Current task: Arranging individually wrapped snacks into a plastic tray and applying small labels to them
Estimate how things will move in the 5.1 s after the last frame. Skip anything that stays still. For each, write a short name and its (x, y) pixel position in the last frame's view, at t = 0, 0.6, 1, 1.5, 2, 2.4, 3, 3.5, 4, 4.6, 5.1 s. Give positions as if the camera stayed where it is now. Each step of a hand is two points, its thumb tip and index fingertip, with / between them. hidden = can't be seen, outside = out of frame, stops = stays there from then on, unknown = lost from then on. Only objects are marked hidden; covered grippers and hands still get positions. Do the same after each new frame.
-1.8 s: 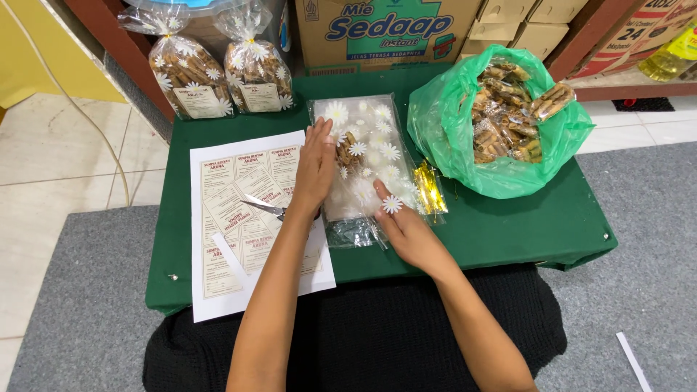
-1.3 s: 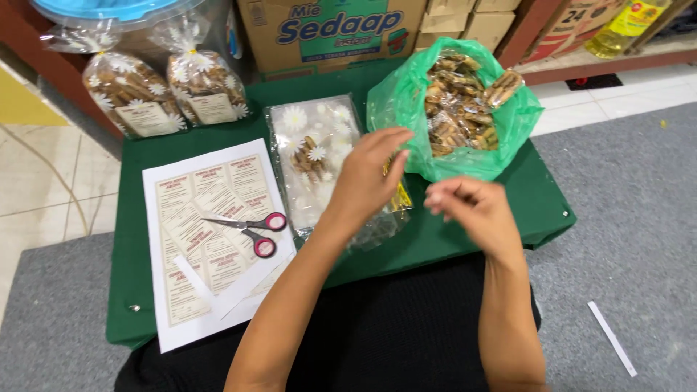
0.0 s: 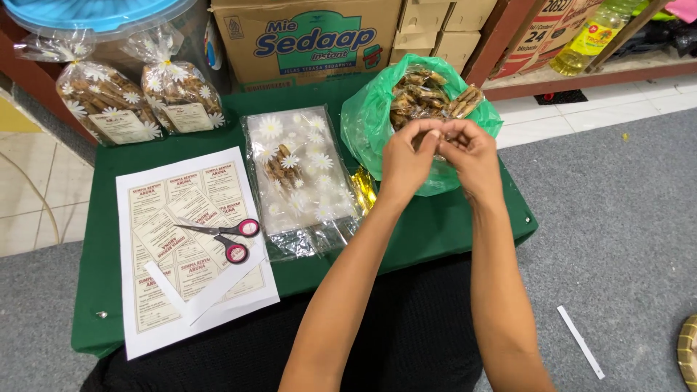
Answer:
clear daisy-print bag: (300, 180) (300, 180) (300, 180) (300, 180) (293, 177) (290, 174) stops
wrapped snack packet with round sticker: (438, 139) (385, 229) (361, 245) (343, 244) (341, 227) (327, 217) (321, 193) (329, 183) (301, 162) (283, 146) (284, 140)
left hand: (435, 137)/(442, 127) (395, 256)/(399, 249) (374, 280)/(375, 277) (356, 271)/(360, 256) (340, 250)/(343, 233) (330, 251)/(333, 224) (336, 258)/(333, 221) (320, 256)/(325, 221) (313, 256)/(317, 222) (289, 246)/(295, 218) (287, 241)/(300, 226)
right hand: (435, 146)/(442, 129) (410, 253)/(400, 244) (378, 276)/(376, 260) (365, 279)/(366, 256) (356, 226)/(358, 232) (352, 230)/(342, 233) (332, 237)/(334, 213) (330, 223)/(323, 192) (308, 200)/(313, 173) (300, 185)/(295, 155) (303, 186)/(293, 154)

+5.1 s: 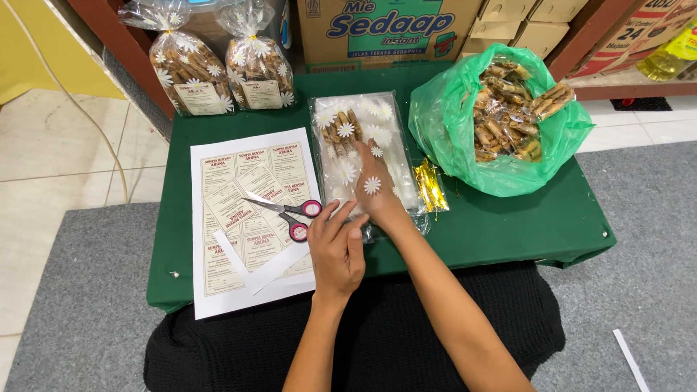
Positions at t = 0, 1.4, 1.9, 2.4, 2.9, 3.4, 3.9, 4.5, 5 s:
green plastic bag of snacks: (499, 120) (493, 112) (489, 101) (489, 109) (478, 124) (496, 112) (509, 105) stops
clear daisy-print bag: (363, 162) (380, 152) stops
left hand: (357, 228)/(368, 215) (448, 126)/(443, 96) (436, 113)/(433, 102) (436, 86)/(425, 86) (404, 89)/(408, 91) (484, 123)/(474, 117) (475, 136)/(491, 131) (478, 158)/(474, 138) (473, 142)/(480, 144)
right hand: (363, 174)/(356, 142) (553, 111)/(557, 102) (552, 73)/(551, 67) (529, 100)/(578, 80) (561, 113)/(546, 114) (547, 129)/(544, 103) (557, 160)/(548, 141) (528, 157)/(536, 139) (532, 165)/(537, 154)

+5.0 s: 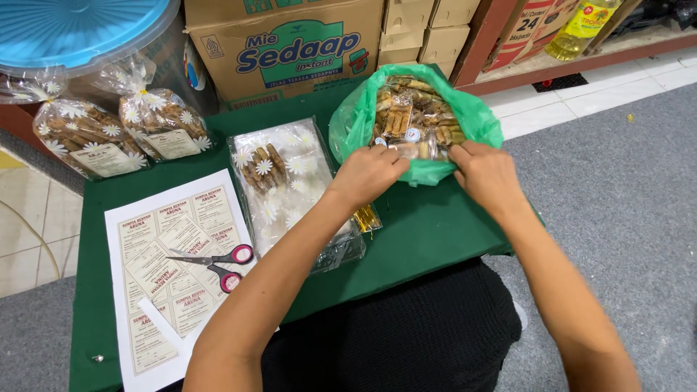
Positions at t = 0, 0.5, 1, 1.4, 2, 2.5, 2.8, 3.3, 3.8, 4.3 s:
green plastic bag of snacks: (415, 122) (411, 124) (408, 124) (411, 128) (412, 136) stops
wrapped snack packet with round sticker: hidden (415, 157) (415, 157) (415, 157) (416, 173) (408, 182) (393, 217) (329, 293) (305, 297) (289, 283)
left hand: (394, 160)/(401, 161) (372, 176)/(371, 178) (366, 166)/(368, 163) (405, 172)/(411, 169) (392, 184)/(393, 176) (407, 178)/(410, 174) (402, 217)/(402, 206) (355, 280)/(354, 268) (342, 277)/(341, 269) (330, 271)/(330, 253)
right hand: (458, 171)/(459, 160) (471, 137)/(484, 126) (486, 124)/(486, 122) (462, 138)/(469, 129) (417, 177)/(430, 168) (424, 188)/(425, 194) (421, 223)/(423, 225) (390, 285)/(374, 279) (370, 286)/(359, 273) (344, 261)/(343, 258)

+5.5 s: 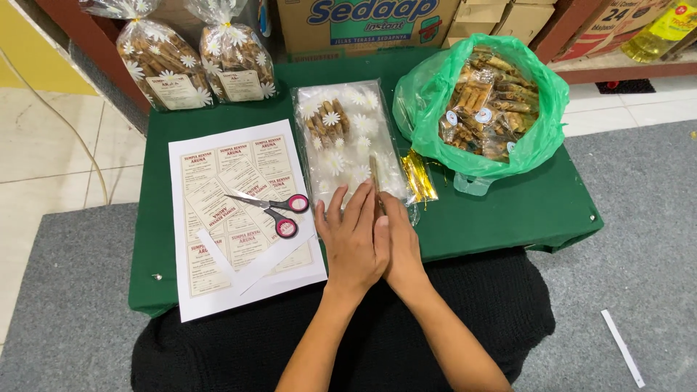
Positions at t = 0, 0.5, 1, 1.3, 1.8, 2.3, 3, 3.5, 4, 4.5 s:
wrapped snack packet with round sticker: (376, 176) (363, 158) (352, 138) (348, 128) (346, 121) (345, 119) (343, 118) (350, 117) stops
left hand: (384, 215)/(376, 187) (386, 218)/(375, 191) (381, 219)/(371, 194) (379, 217)/(370, 193) (377, 217)/(369, 193) (375, 215)/(367, 193) (375, 215)/(369, 195) (401, 206)/(400, 200) (464, 162)/(456, 137) (456, 144)/(446, 126)
right hand: (373, 221)/(376, 195) (358, 200)/(366, 170) (353, 189)/(362, 157) (352, 172)/(358, 147) (354, 158)/(349, 137) (354, 155)/(348, 131) (356, 162)/(350, 137) (399, 224)/(386, 218) (460, 149)/(457, 137) (449, 141)/(458, 115)

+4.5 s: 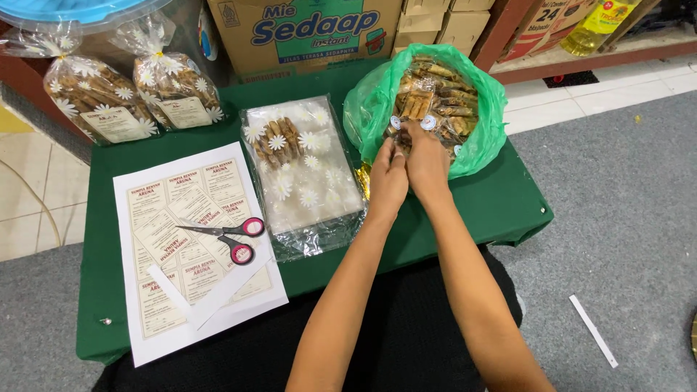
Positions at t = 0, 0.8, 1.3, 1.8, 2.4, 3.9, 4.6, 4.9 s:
wrapped snack packet with round sticker: (401, 132) (428, 177) (401, 216) (386, 242) (362, 277) (326, 185) (315, 164) (314, 157)
left hand: (401, 154)/(392, 137) (409, 180)/(411, 169) (398, 225)/(392, 204) (379, 241)/(377, 227) (353, 253)/(372, 250) (319, 212)/(321, 207) (316, 218)/(323, 209) (317, 220)/(324, 210)
right hand: (397, 150)/(403, 125) (466, 171)/(460, 170) (420, 205)/(422, 196) (412, 216)/(401, 197) (388, 280)/(383, 281) (328, 227)/(326, 195) (320, 216)/(319, 175) (329, 213)/(327, 203)

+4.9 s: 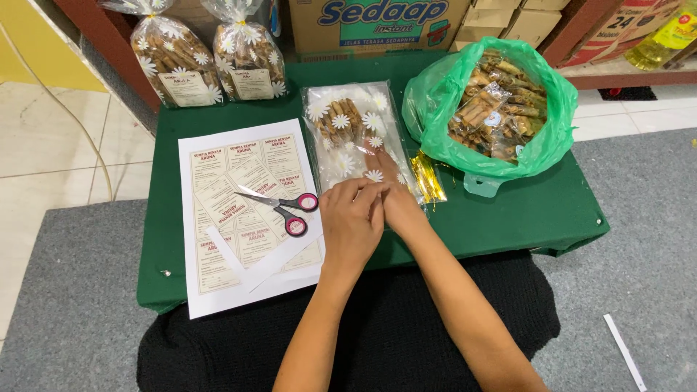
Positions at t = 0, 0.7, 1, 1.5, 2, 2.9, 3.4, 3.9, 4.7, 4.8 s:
clear daisy-print bag: (355, 150) (354, 150) (351, 149) (355, 146) (367, 151) (367, 151) (367, 151) (367, 151) (374, 153) (374, 153)
wrapped snack packet with round sticker: (368, 138) (354, 116) (350, 113) (355, 111) (366, 108) stops
wrapped snack packet with round sticker: (476, 111) (476, 111) (476, 111) (476, 111) (476, 111) (484, 102) (495, 141) (467, 222) (425, 206) (418, 202)
left hand: (379, 198)/(388, 188) (377, 200)/(384, 193) (376, 198)/(383, 192) (378, 196)/(387, 187) (427, 192)/(437, 180) (483, 155)/(478, 116) (497, 157)/(492, 129) (463, 235)/(470, 214) (386, 222)/(396, 194) (385, 220)/(394, 186)
right hand: (375, 196)/(373, 186) (373, 171)/(373, 171) (364, 158)/(364, 161) (382, 193)/(382, 203) (435, 194)/(425, 189) (495, 100)/(502, 94) (520, 130)/(531, 123) (498, 222)/(491, 213) (448, 225)/(435, 223) (439, 223)/(424, 219)

